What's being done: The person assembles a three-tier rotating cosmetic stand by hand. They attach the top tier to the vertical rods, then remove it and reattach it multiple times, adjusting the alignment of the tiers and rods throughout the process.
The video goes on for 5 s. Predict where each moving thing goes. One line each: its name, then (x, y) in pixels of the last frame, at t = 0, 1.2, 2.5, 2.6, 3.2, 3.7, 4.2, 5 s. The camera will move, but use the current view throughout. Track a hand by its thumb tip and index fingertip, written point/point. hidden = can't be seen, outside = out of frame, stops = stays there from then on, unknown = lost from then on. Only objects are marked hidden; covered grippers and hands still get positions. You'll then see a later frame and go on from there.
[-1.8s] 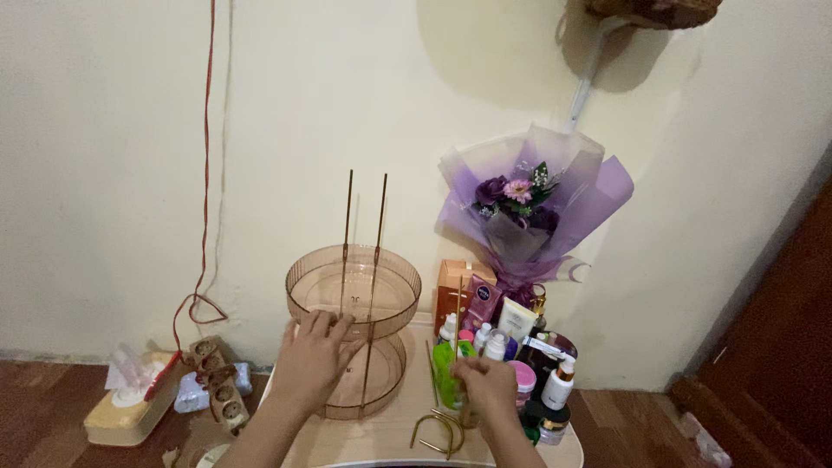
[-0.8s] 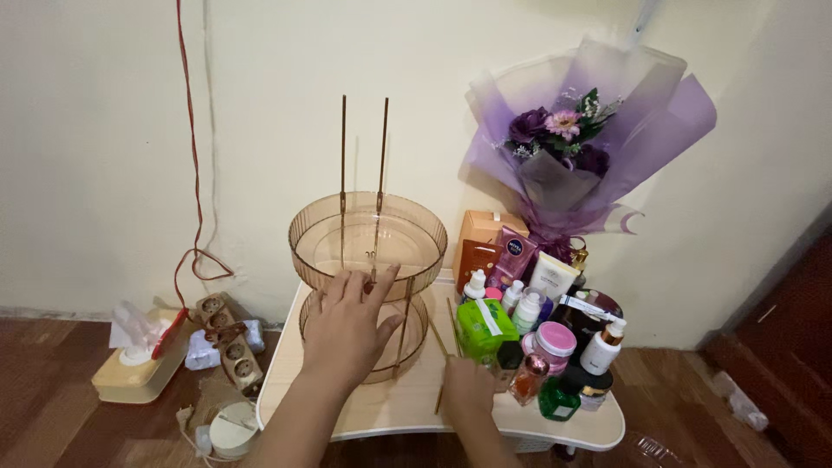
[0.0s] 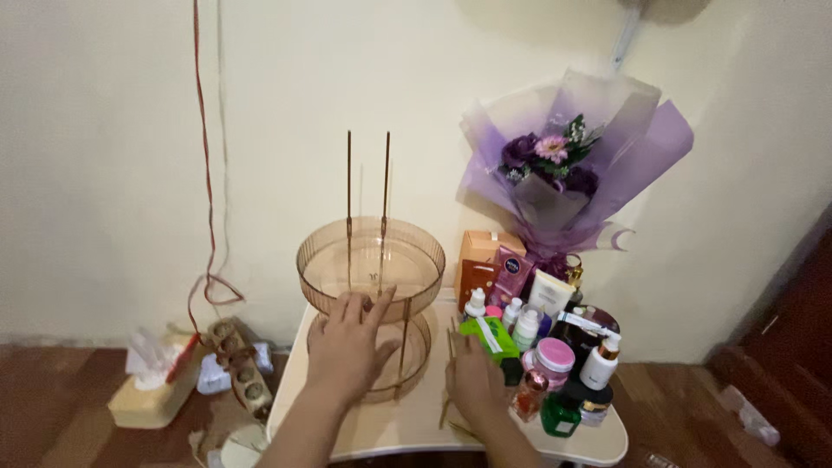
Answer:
thin gold metal rod: (348, 177) (409, 183) (408, 183) (408, 183) (420, 189) (446, 225) (422, 239) (413, 249)
thin gold metal rod: (386, 177) (437, 196) (438, 195) (438, 195) (446, 202) (457, 216) (371, 244) (360, 252)
left hand: (400, 346)/(392, 285) (348, 362)/(364, 293) (360, 364)/(382, 289) (359, 365)/(381, 291) (331, 358)/(349, 296) (366, 368)/(388, 299) (358, 345)/(354, 287) (334, 343)/(346, 295)
right hand: (453, 364)/(457, 338) (445, 410)/(443, 402) (429, 396)/(459, 384) (429, 398)/(461, 378) (435, 331)/(448, 295) (457, 318)/(472, 284) (421, 299)/(423, 269) (411, 289)/(403, 272)

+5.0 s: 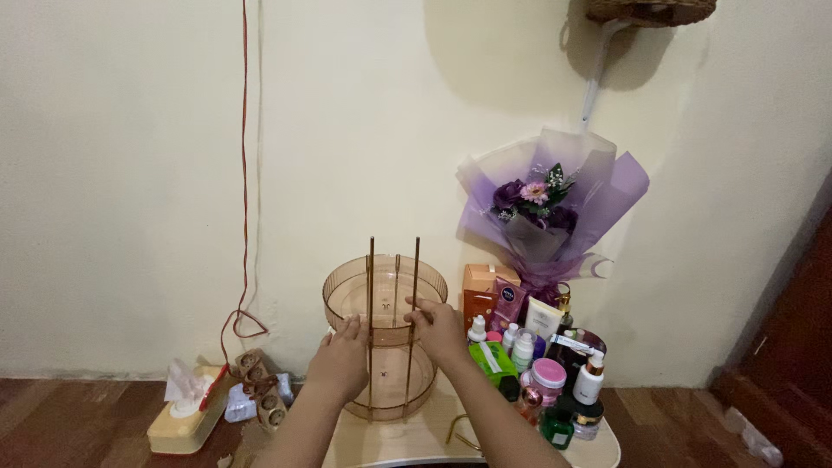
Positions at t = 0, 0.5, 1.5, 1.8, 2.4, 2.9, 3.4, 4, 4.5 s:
left hand: (351, 360)/(361, 320) (354, 355)/(360, 319) (361, 361)/(367, 316) (369, 375)/(365, 321) (363, 370)/(367, 317) (359, 376)/(366, 318) stops
right hand: (415, 313)/(408, 299) (412, 316)/(412, 312) (411, 301)/(416, 295) (418, 302)/(419, 297) (417, 295)/(415, 293) (410, 292)/(426, 296) (413, 292)/(420, 293) (418, 295)/(419, 293) (415, 301)/(416, 298)

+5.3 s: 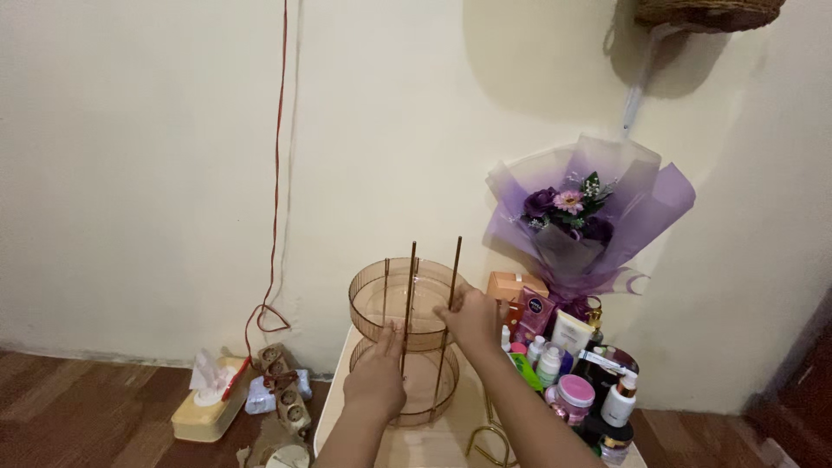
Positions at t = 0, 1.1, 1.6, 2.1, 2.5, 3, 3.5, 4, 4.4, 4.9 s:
thin gold metal rod: (454, 277) (480, 382) (483, 387) (482, 387) (481, 383) hidden hidden hidden hidden hidden
thin gold metal rod: (410, 287) (410, 287) (410, 287) (410, 287) (410, 287) (410, 287) (433, 290) (457, 283) (460, 288) (456, 290)
left hand: (399, 383)/(398, 325) (384, 384)/(399, 323) (389, 386)/(401, 323) (387, 393)/(401, 324) (385, 392)/(398, 327) (388, 384)/(402, 322) (387, 377)/(399, 329) (375, 371)/(402, 328) (392, 381)/(411, 332) (398, 390)/(408, 335)
right hand: (439, 311)/(453, 310) (488, 395)/(485, 378) (477, 419)/(479, 414) (476, 428)/(478, 423) (472, 420)/(477, 418) (452, 303)/(449, 293) (425, 305)/(422, 308) (448, 310)/(444, 301) (452, 313)/(452, 309) (447, 310)/(453, 306)

